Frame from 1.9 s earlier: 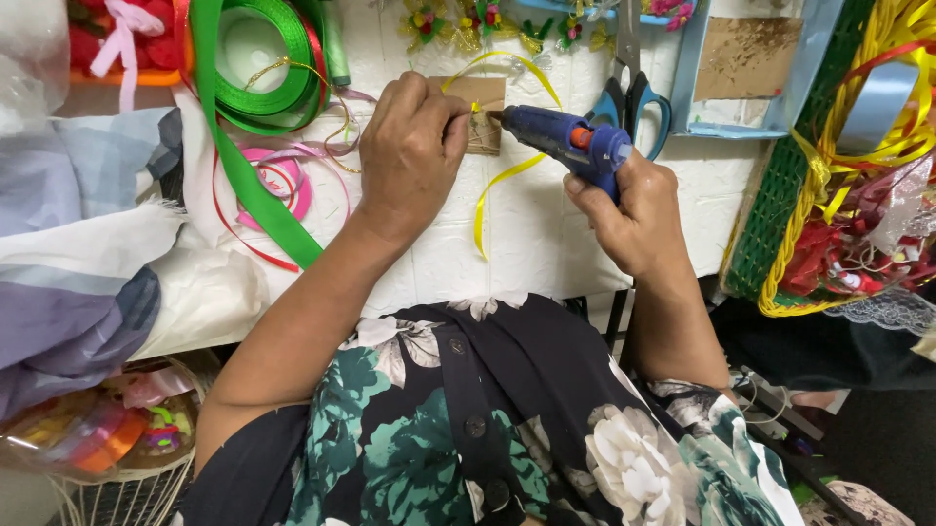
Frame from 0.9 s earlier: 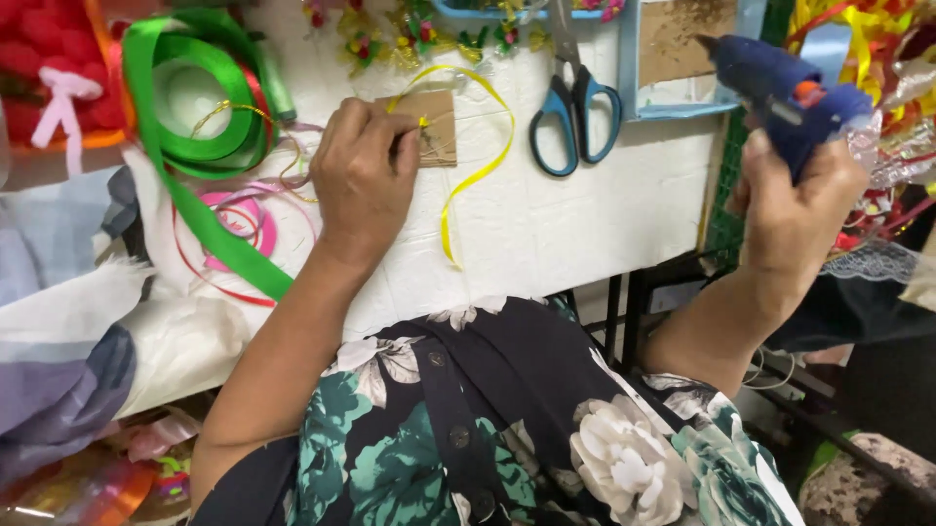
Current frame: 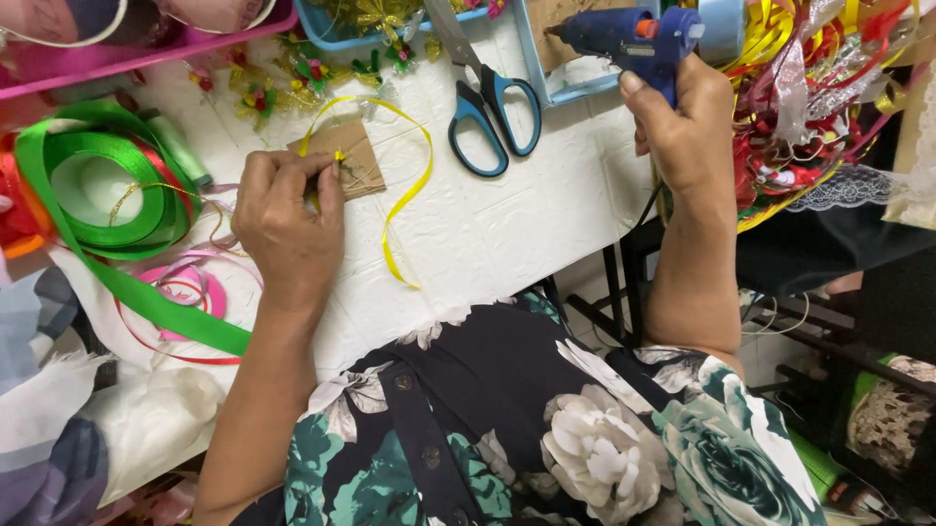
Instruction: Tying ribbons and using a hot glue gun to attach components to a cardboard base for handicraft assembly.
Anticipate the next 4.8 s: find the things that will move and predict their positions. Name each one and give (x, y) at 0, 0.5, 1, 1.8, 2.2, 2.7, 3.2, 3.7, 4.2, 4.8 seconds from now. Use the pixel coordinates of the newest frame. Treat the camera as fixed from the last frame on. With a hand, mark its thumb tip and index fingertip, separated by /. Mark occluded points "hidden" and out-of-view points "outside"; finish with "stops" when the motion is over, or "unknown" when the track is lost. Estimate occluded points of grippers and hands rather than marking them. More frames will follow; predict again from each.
blue hot glue gun: (638, 41) (641, 40) (643, 43) (633, 53) (645, 50) (649, 49) (653, 53) (650, 57) (648, 59) (661, 39)
right hand: (629, 79)/(628, 76) (629, 77)/(629, 71) (630, 78)/(635, 63) (622, 94)/(629, 83) (731, 45)/(626, 73) (725, 35)/(640, 69) (728, 40)/(652, 72) (724, 46)/(647, 82) (719, 47)/(659, 79) (720, 46)/(673, 85)

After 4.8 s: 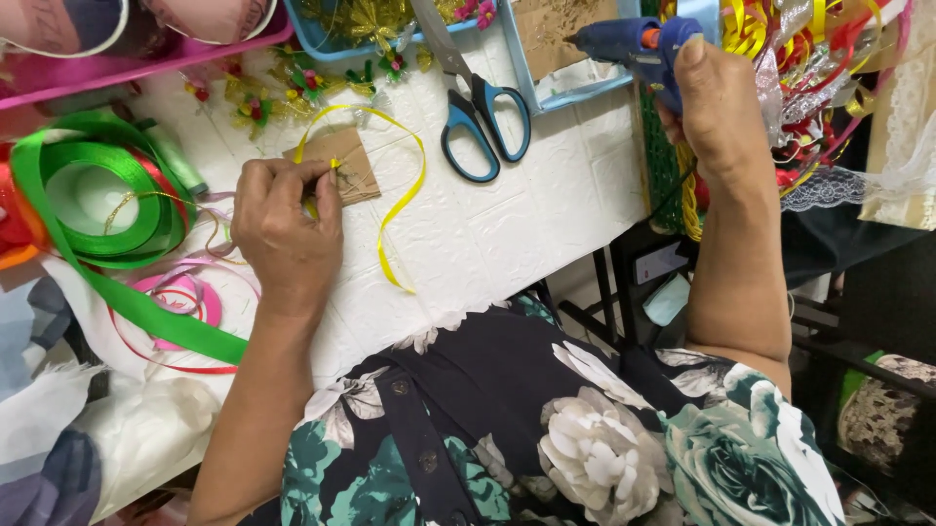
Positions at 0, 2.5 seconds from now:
blue hot glue gun: (643, 47) (672, 79)
left hand: (319, 174)/(319, 167) (672, 31)/(645, 32)
right hand: (698, 52)/(656, 90) (639, 84)/(665, 98)

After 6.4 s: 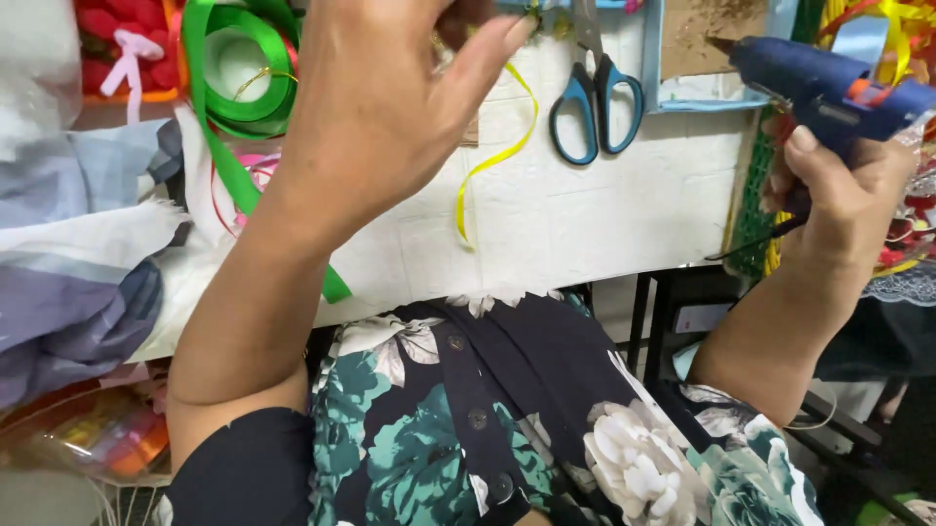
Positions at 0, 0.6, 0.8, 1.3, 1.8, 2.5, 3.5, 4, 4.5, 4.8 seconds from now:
blue hot glue gun: (826, 95) (651, 112) (631, 116) (536, 131) (519, 123) (511, 121) (585, 114) (707, 117) (770, 84) (712, 79)
left hand: (486, 54)/(488, 20) (437, 102)/(430, 99) (436, 109)/(434, 101) (434, 111)/(437, 101) (437, 113)/(436, 105) (436, 110)/(437, 106) (430, 108)/(431, 108) (444, 105)/(453, 112) (428, 104)/(432, 108) (427, 106)/(431, 96)
right hand: (790, 135)/(781, 124) (649, 154)/(637, 144) (633, 162)/(624, 154) (549, 170)/(548, 160) (535, 161)/(537, 157) (531, 156)/(541, 159) (590, 150)/(594, 152) (688, 155)/(682, 150) (736, 116)/(763, 122) (709, 123)/(736, 100)

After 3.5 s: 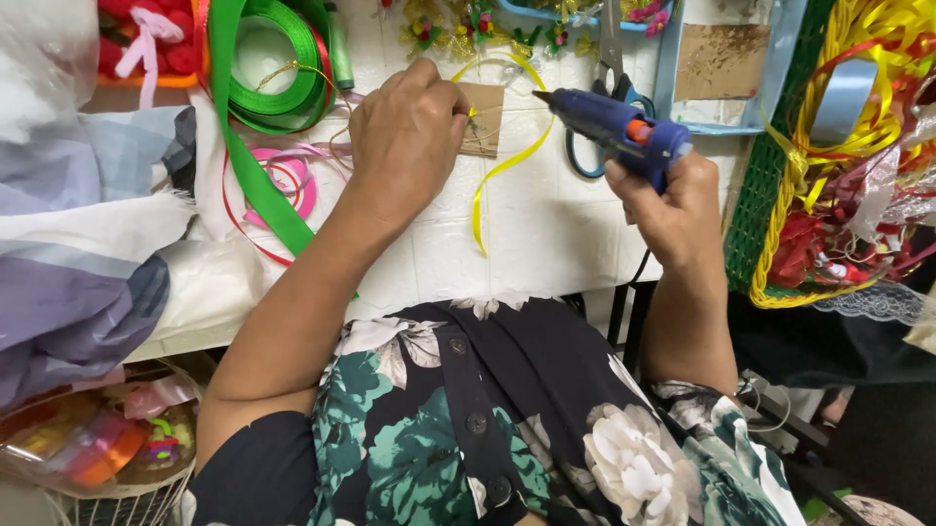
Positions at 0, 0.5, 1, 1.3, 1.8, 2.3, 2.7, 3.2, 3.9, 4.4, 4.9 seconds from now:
blue hot glue gun: (620, 131) (721, 141) (767, 116) (716, 109) (783, 133) (770, 126) (777, 130) (721, 107) (726, 119) stops
small yellow bead ornament: (472, 113) (474, 112) (475, 112) (476, 112) (482, 112) (487, 112) (486, 108) (479, 113) (476, 111) (475, 110) (497, 128)
left hand: (453, 112)/(453, 113) (465, 111)/(472, 119) (451, 109)/(454, 112) (452, 110)/(455, 101) (503, 119)/(506, 87) (496, 123)/(496, 93) (483, 119)/(486, 90) (464, 118)/(468, 100) (465, 109)/(456, 106) (462, 108)/(456, 108) (491, 128)/(487, 124)
right hand: (611, 166)/(612, 168) (701, 177)/(693, 172) (740, 145)/(762, 152) (712, 148)/(737, 129) (770, 178)/(774, 189) (760, 165)/(760, 184) (754, 165)/(770, 171) (719, 144)/(759, 109) (682, 163)/(694, 124) (514, 138)/(502, 124) (543, 133)/(530, 128)

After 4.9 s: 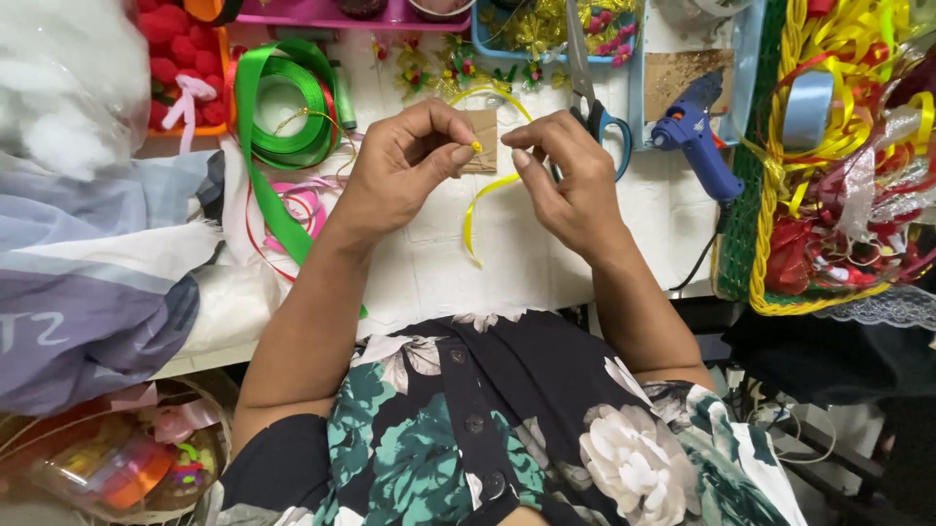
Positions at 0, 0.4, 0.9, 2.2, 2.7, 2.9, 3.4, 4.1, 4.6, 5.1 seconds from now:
thin yellow ribbon strip: (502, 181) (502, 181) (502, 181) (502, 181) (501, 138) (518, 161) (477, 215) (473, 262) (235, 197) (304, 262)
small yellow bead ornament: (475, 146) (475, 147) (494, 157) (511, 150) stops
left hand: (470, 146)/(467, 144) (468, 153)/(469, 147) (486, 156)/(483, 155) (441, 130)/(437, 115) (443, 131)/(462, 105) (415, 123)/(445, 100) (369, 210)/(380, 188) (470, 253)/(470, 251) (206, 178)/(212, 171) (259, 187)/(246, 146)
right hand: (518, 149)/(507, 146) (512, 140)/(492, 137) (499, 150)/(504, 156) (529, 129)/(527, 120) (558, 185)/(540, 160) (594, 217)/(578, 182) (543, 214)/(535, 210) (517, 185)/(508, 175) (442, 188)/(436, 179) (369, 226)/(355, 218)

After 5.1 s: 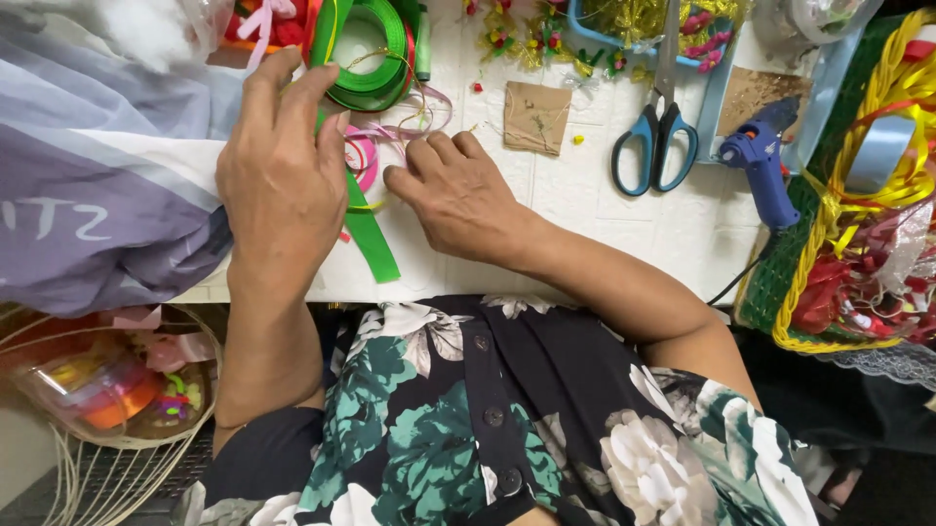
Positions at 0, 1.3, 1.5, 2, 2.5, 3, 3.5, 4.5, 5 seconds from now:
thin yellow ribbon strip: (363, 209) (450, 214) (460, 179) (335, 97) (331, 135) stops
thin pink ribbon with spool: (360, 158) (386, 128) (384, 130) (389, 129) (360, 127) (367, 128) (370, 124) (393, 123) (397, 120)
green lighter: (421, 45) (421, 45) (421, 45) (421, 45) (461, 12) hidden hidden (462, 9) (462, 9)
left hand: (330, 119)/(329, 72) (470, 228)/(466, 163) (424, 183)/(452, 171) (361, 85)/(334, 35) (465, 42)/(465, 25) outside (444, 11)/(454, 6) (561, 110)/(562, 109) (578, 109)/(587, 90)
right hand: (421, 185)/(409, 175) (492, 204)/(489, 202) (497, 194)/(489, 190) (505, 179)/(496, 176) (502, 175)/(488, 175) (510, 185)/(493, 186) (506, 187)/(493, 189) (506, 195)/(508, 197) (514, 192)/(508, 195)

